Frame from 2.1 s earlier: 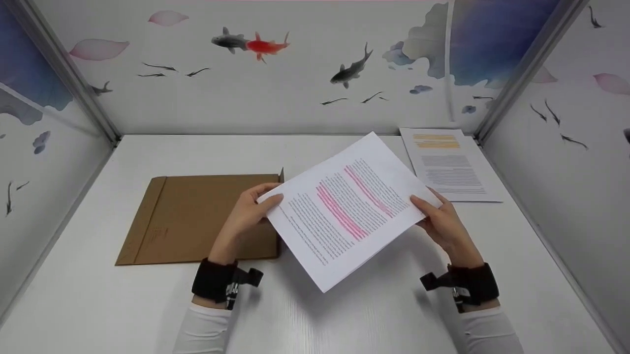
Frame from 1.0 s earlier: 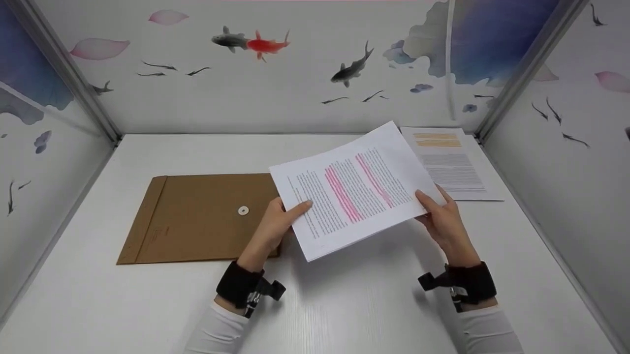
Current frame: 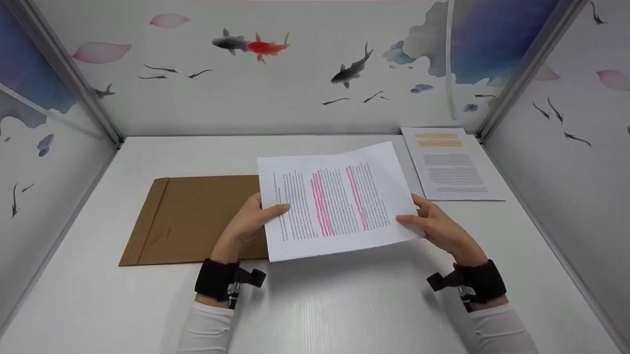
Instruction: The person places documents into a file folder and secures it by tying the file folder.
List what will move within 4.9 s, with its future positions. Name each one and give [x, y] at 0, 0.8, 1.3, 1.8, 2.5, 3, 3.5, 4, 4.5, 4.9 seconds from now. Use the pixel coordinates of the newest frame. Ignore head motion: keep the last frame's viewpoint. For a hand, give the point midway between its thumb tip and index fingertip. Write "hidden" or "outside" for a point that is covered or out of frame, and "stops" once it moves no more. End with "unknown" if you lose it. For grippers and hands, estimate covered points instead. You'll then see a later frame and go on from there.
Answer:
left hand: [296, 202] [298, 207] [294, 208] [282, 204] [281, 216] [282, 223] [281, 229] [277, 228] [274, 223] [275, 222]
right hand: [399, 206] [388, 207] [384, 207] [389, 198] [393, 195] [390, 202] [388, 207] [385, 210] [388, 209] [379, 212]

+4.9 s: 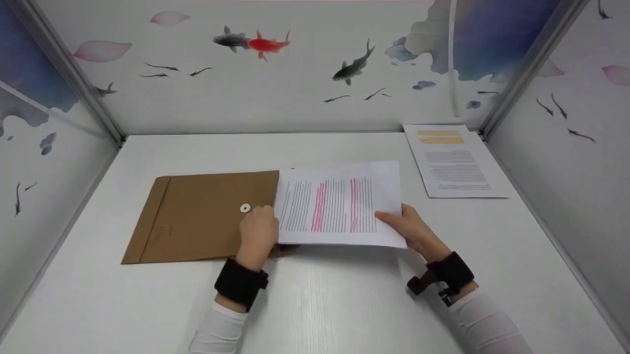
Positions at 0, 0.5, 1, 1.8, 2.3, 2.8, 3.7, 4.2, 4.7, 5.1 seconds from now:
pink-highlighted documents: [339, 206] [338, 209] [334, 209] [313, 206] [301, 207] [293, 208] [296, 208] stops
right hand: [381, 210] [378, 215] [375, 215] [354, 209] [341, 207] [326, 208] [314, 209] [319, 206] [336, 213] [336, 219]

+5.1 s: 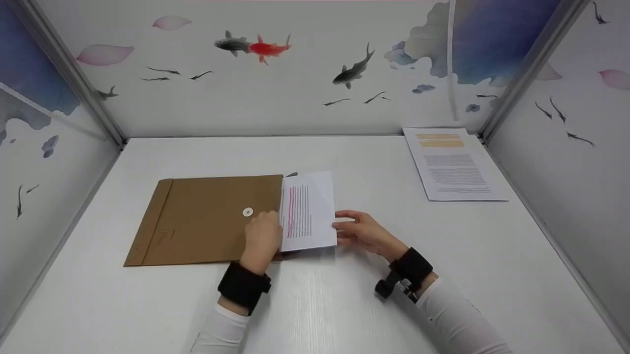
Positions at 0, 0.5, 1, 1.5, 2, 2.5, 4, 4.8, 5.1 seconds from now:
pink-highlighted documents: [298, 211] [297, 211] [294, 211] [292, 211] [291, 212] [290, 212] [288, 210] [283, 208] [281, 208]
right hand: [336, 222] [334, 222] [326, 221] [318, 221] [313, 220] [310, 224] [300, 225] [289, 224] [285, 223]

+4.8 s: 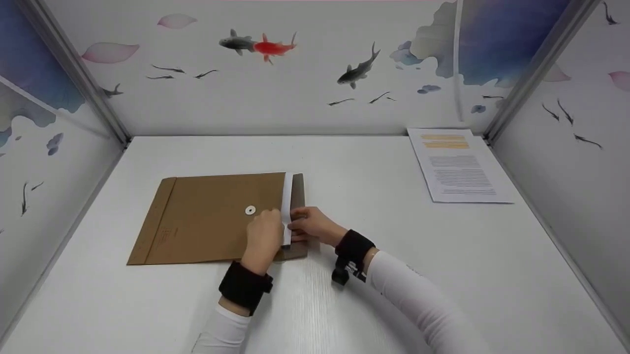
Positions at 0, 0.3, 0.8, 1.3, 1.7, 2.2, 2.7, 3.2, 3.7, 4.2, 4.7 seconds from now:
left hand: [282, 224] [282, 223] [281, 222] [279, 221] [280, 221] [279, 222] [279, 223] [280, 223] [283, 227] [285, 230] [289, 236]
right hand: [292, 225] [288, 223] [283, 222] [281, 220] [280, 221] [279, 221] [279, 222] [283, 225] [295, 230] [309, 229] [354, 213]

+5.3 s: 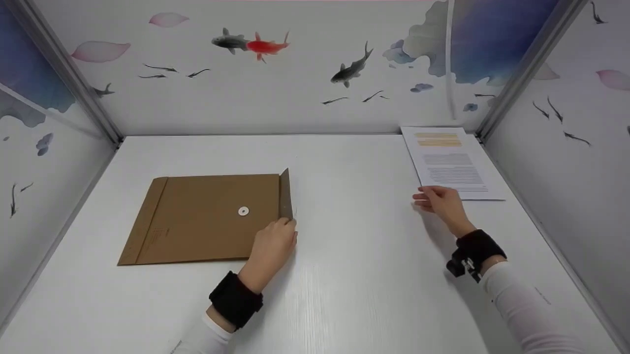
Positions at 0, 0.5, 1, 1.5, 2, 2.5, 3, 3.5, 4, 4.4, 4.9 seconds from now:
orange-highlighted documents: [449, 161] [449, 161] [449, 162] [446, 164] [438, 168] [420, 172] [397, 180] [379, 186] [364, 193] [353, 198] [349, 202]
left hand: [298, 233] [317, 240] [325, 250] [329, 248] [330, 247] [331, 243] [333, 241] [335, 240] stops
right hand: [424, 190] [465, 190] [464, 195] [460, 199] [451, 204] [432, 212] [410, 222] [393, 230] [379, 239] [370, 246] [363, 252]

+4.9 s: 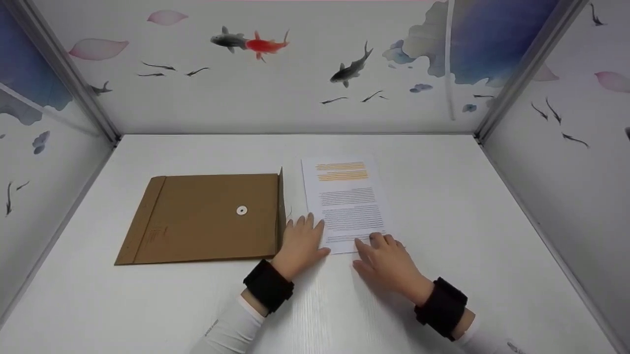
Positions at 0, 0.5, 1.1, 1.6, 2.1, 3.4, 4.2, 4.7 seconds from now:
orange-highlighted documents: [348, 203] [349, 203] [349, 203] [349, 203] [350, 204] [351, 195] [361, 176] [357, 172]
left hand: [331, 236] [332, 237] [331, 237] [331, 238] [331, 238] [329, 237] [329, 221] [321, 201]
right hand: [361, 252] [367, 247] [393, 213] [397, 206] [394, 210] [390, 205] [402, 196] [395, 194]

